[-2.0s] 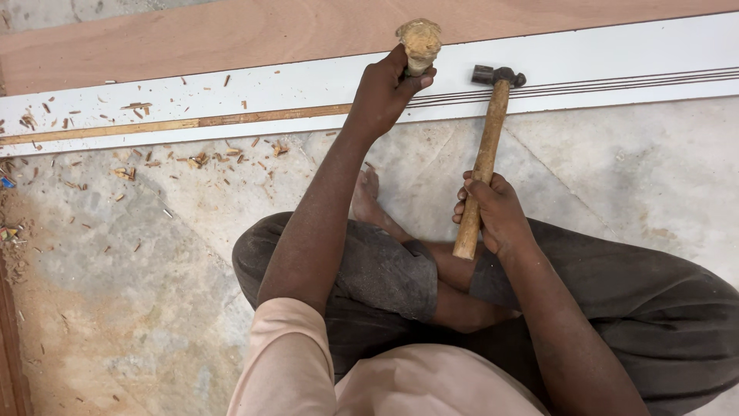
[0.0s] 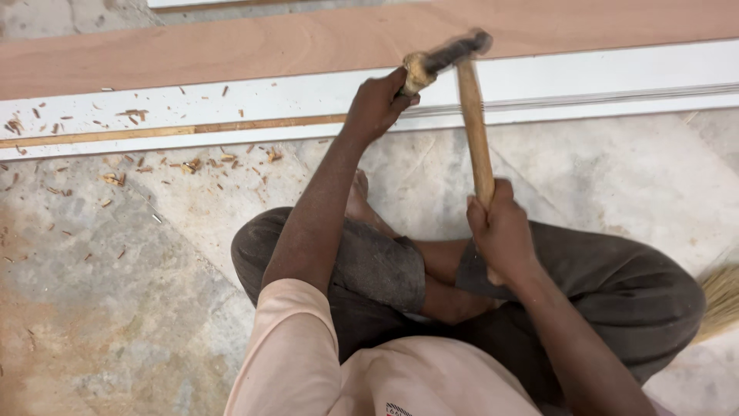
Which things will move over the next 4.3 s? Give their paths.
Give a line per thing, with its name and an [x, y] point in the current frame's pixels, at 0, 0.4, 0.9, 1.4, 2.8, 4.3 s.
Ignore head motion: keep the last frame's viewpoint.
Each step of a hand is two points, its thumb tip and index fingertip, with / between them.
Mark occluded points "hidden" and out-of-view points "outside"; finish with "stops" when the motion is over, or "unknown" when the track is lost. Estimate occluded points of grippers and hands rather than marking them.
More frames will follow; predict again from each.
ball-peen hammer with wooden handle: [477, 139] [540, 126] [498, 148] [515, 155] [560, 104] [495, 167]
chisel with pale mushroomed wooden handle: [410, 83] [389, 73] [420, 81] [412, 70] [405, 79] [423, 96]
left hand: [418, 98]/[408, 81] [406, 88]/[397, 81] [423, 95]/[417, 80] [419, 85]/[412, 69] [415, 92]/[406, 76] [414, 101]/[417, 95]
right hand: [497, 199]/[508, 197] [519, 191]/[525, 181] [492, 197]/[502, 192] [498, 200]/[499, 199] [504, 182]/[522, 171] [485, 203]/[485, 204]

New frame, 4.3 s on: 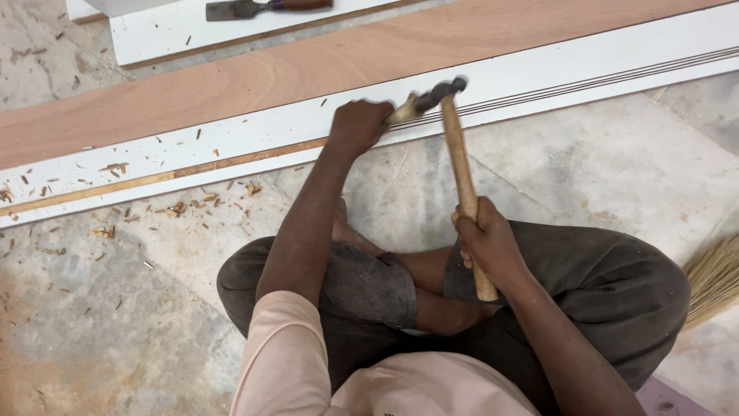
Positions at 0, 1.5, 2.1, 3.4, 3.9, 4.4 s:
ball-peen hammer with wooden handle: [463, 179] [478, 156] [454, 140] [514, 130] [488, 163] [474, 169]
chisel with pale mushroomed wooden handle: [393, 117] [381, 86] [380, 89] [410, 97] [385, 83] [384, 94]
left hand: [385, 123]/[387, 117] [392, 100]/[384, 87] [393, 102]/[386, 90] [406, 115]/[404, 98] [392, 101]/[381, 81] [391, 108]/[382, 89]
right hand: [458, 215]/[459, 216] [465, 198]/[468, 198] [460, 185]/[472, 179] [481, 197]/[485, 193] [473, 202]/[475, 203] [462, 205]/[465, 206]

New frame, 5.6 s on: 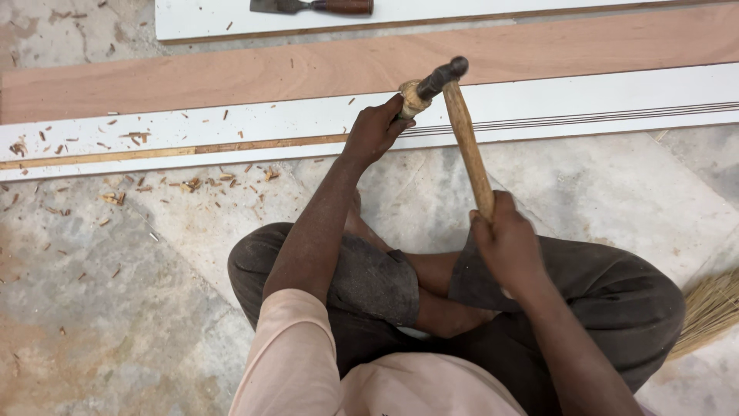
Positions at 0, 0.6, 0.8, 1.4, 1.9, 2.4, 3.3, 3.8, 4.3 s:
ball-peen hammer with wooden handle: [476, 170] [519, 143] [525, 151] [481, 201] [517, 164] [500, 162] [495, 170] [522, 133] [588, 86]
chisel with pale mushroomed wooden handle: [405, 110] [425, 111] [435, 107] [392, 136] [408, 81] [423, 83] [437, 85] [424, 86] [426, 90]
left hand: [415, 120]/[405, 104] [424, 125]/[418, 113] [428, 123]/[423, 112] [384, 139]/[384, 131] [416, 99]/[409, 88] [431, 98]/[424, 89] [438, 103]/[433, 90] [429, 101]/[421, 92] [431, 104]/[421, 95]
right hand: [475, 212]/[492, 200] [500, 197]/[505, 194] [502, 199]/[506, 199] [473, 221]/[473, 224] [498, 197]/[497, 198] [485, 196]/[486, 198] [481, 201]/[482, 202] [500, 196]/[506, 190] [564, 181]/[575, 167]

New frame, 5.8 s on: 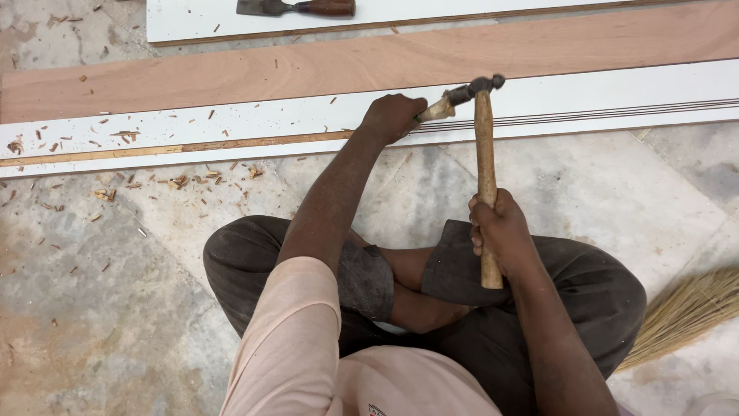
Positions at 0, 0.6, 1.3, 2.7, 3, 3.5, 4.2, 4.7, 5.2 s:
ball-peen hammer with wooden handle: [486, 171] [482, 174] [480, 174] [490, 147] [481, 149] [478, 166] [510, 158] [541, 173] [622, 215]
chisel with pale mushroomed wooden handle: [427, 113] [403, 90] [397, 94] [404, 95] [410, 97] [418, 103] [411, 99] [454, 98] [532, 72]
left hand: [415, 123]/[415, 116] [409, 105]/[399, 96] [405, 107]/[395, 98] [410, 108]/[401, 99] [413, 111]/[405, 101] [409, 116]/[407, 106] [417, 113]/[410, 95] [442, 108]/[439, 93] [509, 90]/[505, 78]
right hand: [473, 201]/[477, 203] [468, 201]/[469, 206] [466, 203]/[468, 207] [470, 192]/[474, 190] [466, 193]/[469, 193] [465, 197]/[468, 200] [485, 191]/[485, 193] [522, 204]/[517, 202] [603, 223]/[590, 226]

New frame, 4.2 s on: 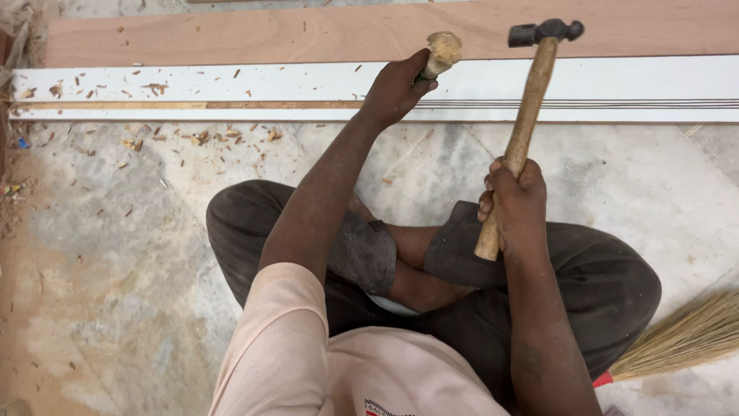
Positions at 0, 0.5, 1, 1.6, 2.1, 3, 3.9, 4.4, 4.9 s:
ball-peen hammer with wooden handle: [523, 129] [552, 145] [631, 189] [517, 191] [481, 204] [480, 206] [520, 105] [626, 209] [673, 89]
chisel with pale mushroomed wooden handle: [431, 67] [472, 65] [557, 37] [445, 65] [451, 63] [449, 59] [442, 70] stops
left hand: [435, 83]/[430, 64] [458, 75]/[457, 60] [530, 57]/[528, 43] [454, 81]/[442, 71] [455, 78]/[446, 64] [453, 72]/[451, 54] [447, 82]/[444, 67] stops
right hand: [494, 163]/[495, 165] [528, 176]/[525, 174] [608, 196]/[595, 200] [495, 212]/[494, 213] [462, 225]/[465, 225] [461, 228]/[464, 228] [489, 174]/[511, 161] [615, 154]/[610, 166] [551, 154]/[566, 147]

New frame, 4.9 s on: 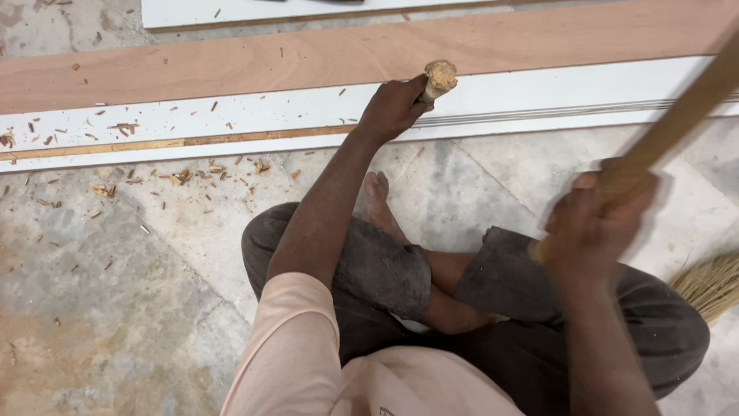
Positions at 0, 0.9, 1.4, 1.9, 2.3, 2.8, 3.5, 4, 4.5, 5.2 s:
ball-peen hammer with wooden handle: [681, 116] [599, 136] [577, 151] [529, 154] [571, 119] [521, 146] [538, 145] [500, 170] [474, 184] [506, 172]
chisel with pale mushroomed wooden handle: [430, 92] [447, 98] [415, 88] [413, 87] [416, 92] [424, 98] [439, 96] [441, 100] [404, 117] [420, 87]
left hand: [434, 104]/[428, 86] [434, 113]/[439, 101] [413, 106]/[409, 87] [421, 101]/[411, 85] [422, 103]/[414, 82] [425, 112]/[422, 86] [436, 111]/[438, 90] [429, 112]/[438, 95] [389, 119]/[398, 112] [428, 100]/[418, 89]
right hand: [561, 179]/[574, 170] [524, 198]/[530, 193] [530, 196]/[533, 193] [501, 198]/[505, 194] [513, 196]/[521, 186] [496, 204]/[501, 196] [509, 201]/[512, 193] [488, 208]/[490, 205] [463, 213]/[465, 214] [486, 206]/[488, 205]

